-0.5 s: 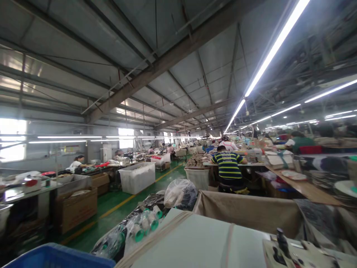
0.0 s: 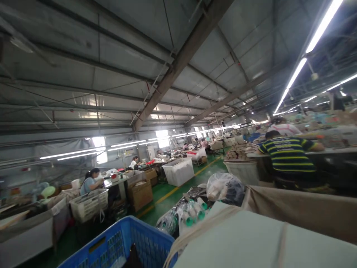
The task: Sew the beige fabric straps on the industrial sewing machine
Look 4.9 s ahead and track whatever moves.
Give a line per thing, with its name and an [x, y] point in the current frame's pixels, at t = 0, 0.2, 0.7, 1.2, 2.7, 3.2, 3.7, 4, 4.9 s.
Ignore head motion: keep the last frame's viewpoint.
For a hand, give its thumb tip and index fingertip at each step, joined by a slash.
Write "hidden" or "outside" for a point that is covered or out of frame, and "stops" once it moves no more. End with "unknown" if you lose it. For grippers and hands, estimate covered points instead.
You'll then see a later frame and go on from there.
beige fabric strap: hidden hidden outside outside hidden [166, 262] [182, 240] [191, 240] [191, 240]

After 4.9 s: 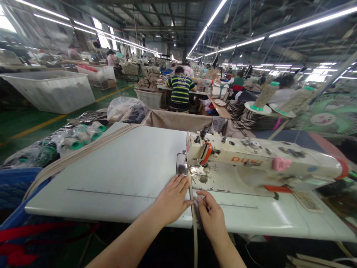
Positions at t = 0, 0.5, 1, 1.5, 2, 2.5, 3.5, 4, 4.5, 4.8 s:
beige fabric strap: [192, 205] [192, 199] [190, 186] [188, 182] [187, 169] [186, 162] [185, 154] [185, 151] [174, 147] [169, 152]
small metal thread snips: [205, 204] [204, 207] [203, 208] [206, 205] [215, 206] [215, 206] [212, 207] stops
left hand: [194, 201]/[192, 180] [194, 202]/[190, 180] [194, 202]/[190, 180] [194, 202]/[190, 179] [193, 199]/[190, 179] [190, 185]/[190, 172] [188, 162]/[192, 159] [186, 166]/[187, 166] [183, 171]/[185, 172] [185, 177]/[186, 177]
right hand: [199, 197]/[197, 194] [196, 200]/[194, 200] [195, 201]/[193, 200] [197, 199]/[196, 199] [209, 200]/[206, 198] [210, 201]/[206, 199] stops

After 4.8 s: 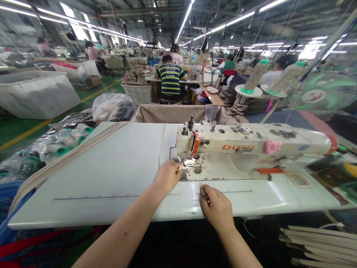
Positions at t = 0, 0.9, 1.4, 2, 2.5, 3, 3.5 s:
beige fabric strap: [161, 147] [160, 169] [185, 193] [182, 202] [181, 201] [182, 200] [184, 199]
beige fabric strap: hidden hidden hidden [330, 234] [287, 231] [303, 232] [307, 230]
left hand: [179, 170]/[180, 170] [183, 190]/[184, 173] [189, 192]/[186, 177] [190, 194]/[187, 185] [188, 192]/[185, 190] unknown
right hand: [206, 193]/[203, 189] [219, 203]/[213, 201] [294, 231]/[282, 232] [304, 223]/[303, 229] [251, 225]/[253, 235] [260, 218]/[262, 224] [287, 218]/[276, 218]

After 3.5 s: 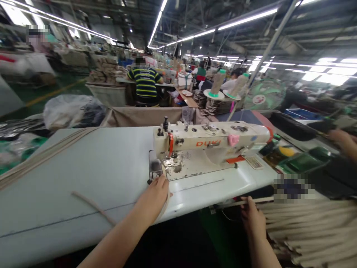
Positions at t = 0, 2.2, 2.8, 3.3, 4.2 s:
beige fabric strap: [166, 199] [170, 193] [159, 203] [131, 204] [146, 205]
beige fabric strap: [261, 200] [202, 243] stops
left hand: [169, 192]/[169, 185] [169, 250]/[175, 223] [158, 183]/[158, 179] [120, 184]/[127, 176] [140, 192]/[146, 191]

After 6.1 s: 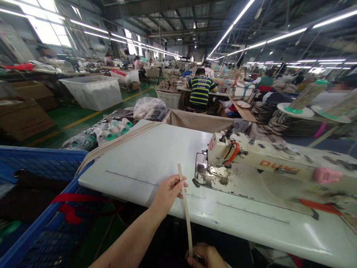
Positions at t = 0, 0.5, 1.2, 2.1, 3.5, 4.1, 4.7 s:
beige fabric strap: [187, 212] [187, 212] [186, 212] [196, 221] [206, 220] [191, 245] hidden
left hand: [185, 181]/[186, 179] [186, 181]/[186, 179] [187, 182]/[186, 178] [199, 204]/[200, 200] [204, 211]/[204, 206] [195, 241]/[196, 247] [193, 262]/outside
right hand: [190, 260]/[185, 262] [190, 261]/[185, 262] [189, 262]/[183, 260] [192, 252]/[197, 263] [212, 241]/[215, 250] [207, 212]/[200, 195] [214, 237]/[206, 224]

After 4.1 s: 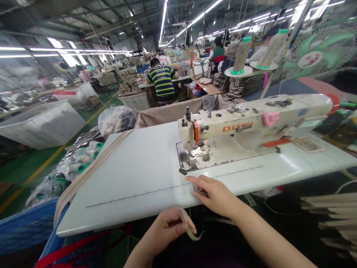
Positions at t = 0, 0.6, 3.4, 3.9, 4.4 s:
left hand: [189, 224]/[194, 228] [197, 240]/[202, 243] unknown
right hand: [197, 193]/[187, 181] [209, 210]/[200, 203] [203, 147]/[206, 151] [204, 144]/[205, 148] [212, 137]/[212, 138]

